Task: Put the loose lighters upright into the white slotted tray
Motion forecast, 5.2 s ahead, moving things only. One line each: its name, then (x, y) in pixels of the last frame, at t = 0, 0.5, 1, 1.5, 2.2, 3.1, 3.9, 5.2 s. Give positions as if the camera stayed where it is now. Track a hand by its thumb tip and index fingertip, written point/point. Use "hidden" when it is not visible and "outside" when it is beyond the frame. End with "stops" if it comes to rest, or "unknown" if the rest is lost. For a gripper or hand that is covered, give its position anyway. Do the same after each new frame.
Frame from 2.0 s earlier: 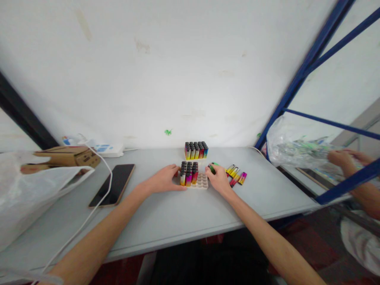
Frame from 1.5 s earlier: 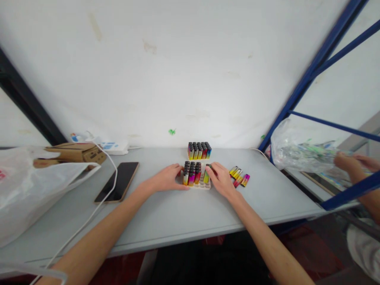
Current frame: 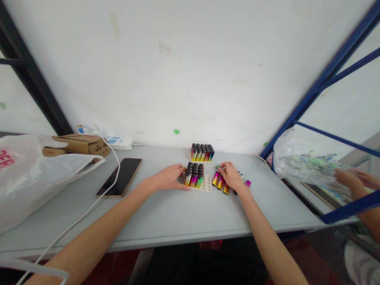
green and yellow lighter: (219, 169) (214, 163) (219, 165) (219, 169) (207, 170) (204, 170) (204, 170) hidden
magenta and yellow lighter: (216, 179) (216, 179) (216, 179) hidden hidden (218, 174) (226, 168) (205, 171)
right hand: (218, 167)/(220, 169) (214, 157)/(210, 163) (214, 161)/(214, 170) (212, 165)/(217, 173) (205, 167)/(211, 175) (214, 174)/(215, 166) (218, 161)/(224, 173) (205, 172)/(210, 180)

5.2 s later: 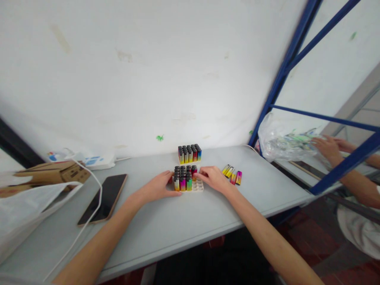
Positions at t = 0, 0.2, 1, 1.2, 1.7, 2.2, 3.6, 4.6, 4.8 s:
magenta and yellow lighter: (216, 184) (216, 184) (204, 164) (210, 167) (203, 168) (197, 174) (195, 175) stops
right hand: (194, 174)/(202, 180) (214, 159)/(214, 167) (201, 160)/(204, 170) (202, 164)/(211, 173) (199, 168)/(204, 175) (194, 177)/(198, 181) (194, 182)/(199, 184) (232, 180)/(232, 181) (223, 183)/(222, 179)

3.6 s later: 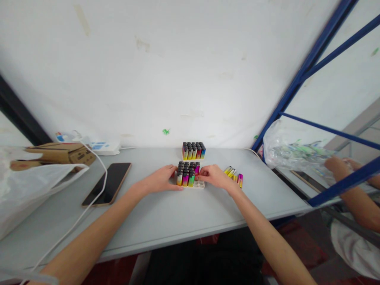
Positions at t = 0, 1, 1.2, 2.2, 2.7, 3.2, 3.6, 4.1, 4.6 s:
magenta and yellow lighter: (240, 180) (240, 180) (240, 180) (240, 180) (246, 175) (218, 162) (217, 168) (206, 170) (199, 176)
red and yellow lighter: (228, 187) (228, 187) (225, 182) (218, 179) stops
right hand: (195, 179)/(200, 182) (233, 182)/(232, 183) (223, 183)/(223, 179) (244, 175)/(244, 175) (239, 170)/(240, 172) (211, 156)/(211, 166) (209, 166)/(215, 174) (203, 170)/(209, 179) (195, 179)/(201, 183)

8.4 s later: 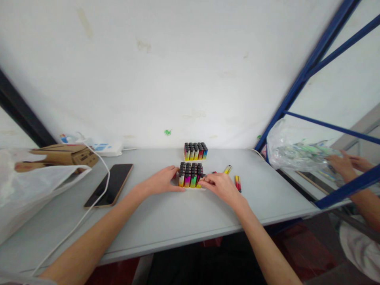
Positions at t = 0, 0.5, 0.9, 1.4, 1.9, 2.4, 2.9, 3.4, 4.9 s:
silver and yellow lighter: (227, 169) (228, 169) (217, 161) (218, 162) (214, 163) (207, 171) (204, 172) stops
right hand: (198, 182)/(205, 188) (225, 164)/(230, 163) (214, 158)/(213, 158) (213, 159)/(218, 170) (210, 163)/(211, 171) (205, 168)/(209, 176) (202, 175)/(207, 178) (215, 168)/(213, 165) (212, 169)/(218, 178)

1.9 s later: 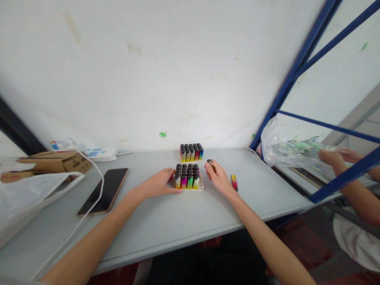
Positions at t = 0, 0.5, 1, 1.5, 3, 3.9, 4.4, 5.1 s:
white slotted tray: (189, 181) (188, 183) (187, 183) (188, 183) (188, 183) (188, 182) (188, 182) (195, 193)
green and yellow lighter: (190, 182) (190, 182) (190, 182) (190, 182) (190, 182) (190, 182) (190, 182) (195, 196)
silver and yellow lighter: (196, 182) (196, 182) (196, 182) (196, 182) (196, 182) (196, 182) (196, 182) (202, 198)
silver and yellow lighter: (210, 164) (203, 172) (201, 173) (201, 173) (201, 173) hidden hidden hidden
red and yellow lighter: (215, 179) (215, 179) (215, 179) (215, 179) (216, 173) (201, 172) (200, 176) (209, 186)
red and yellow lighter: (234, 182) (234, 182) (234, 182) (234, 182) (234, 182) (234, 182) (234, 182) (224, 172)
left hand: (182, 192)/(177, 181) (179, 192)/(175, 181) (180, 192)/(174, 182) (180, 192)/(175, 182) (180, 193)/(175, 182) (180, 192)/(175, 182) (180, 192)/(174, 182) (187, 206)/(183, 189)
right hand: (206, 163)/(208, 172) (201, 169)/(205, 177) (199, 176)/(204, 179) (211, 168)/(210, 165) (208, 170)/(214, 179) (199, 178)/(199, 176) (225, 170)/(228, 169) (221, 171)/(218, 169)

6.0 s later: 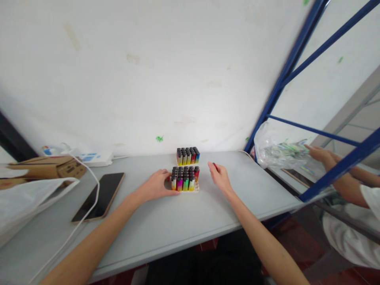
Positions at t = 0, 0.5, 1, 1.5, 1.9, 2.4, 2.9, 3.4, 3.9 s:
white slotted tray: (185, 183) (185, 183) (186, 183) (185, 182) (185, 182) (191, 170) (189, 175) (185, 180) (187, 179)
green and yellow lighter: (185, 184) (186, 184) (185, 184) (185, 184) (186, 183) (191, 170) (190, 175) (185, 181) (187, 180)
silver and yellow lighter: (191, 184) (192, 184) (192, 184) (192, 184) (192, 183) (197, 170) (195, 174) (191, 181) (193, 180)
red and yellow lighter: (215, 166) (209, 172) (203, 177) (198, 176) (198, 178) (201, 167) (200, 170) (196, 176) (198, 175)
left hand: (180, 193)/(171, 184) (180, 193)/(172, 184) (179, 193)/(173, 183) (179, 193)/(173, 184) (181, 192)/(172, 183) (181, 162)/(172, 157) (177, 151)/(180, 155) (175, 155)/(178, 157) (174, 151)/(181, 156)

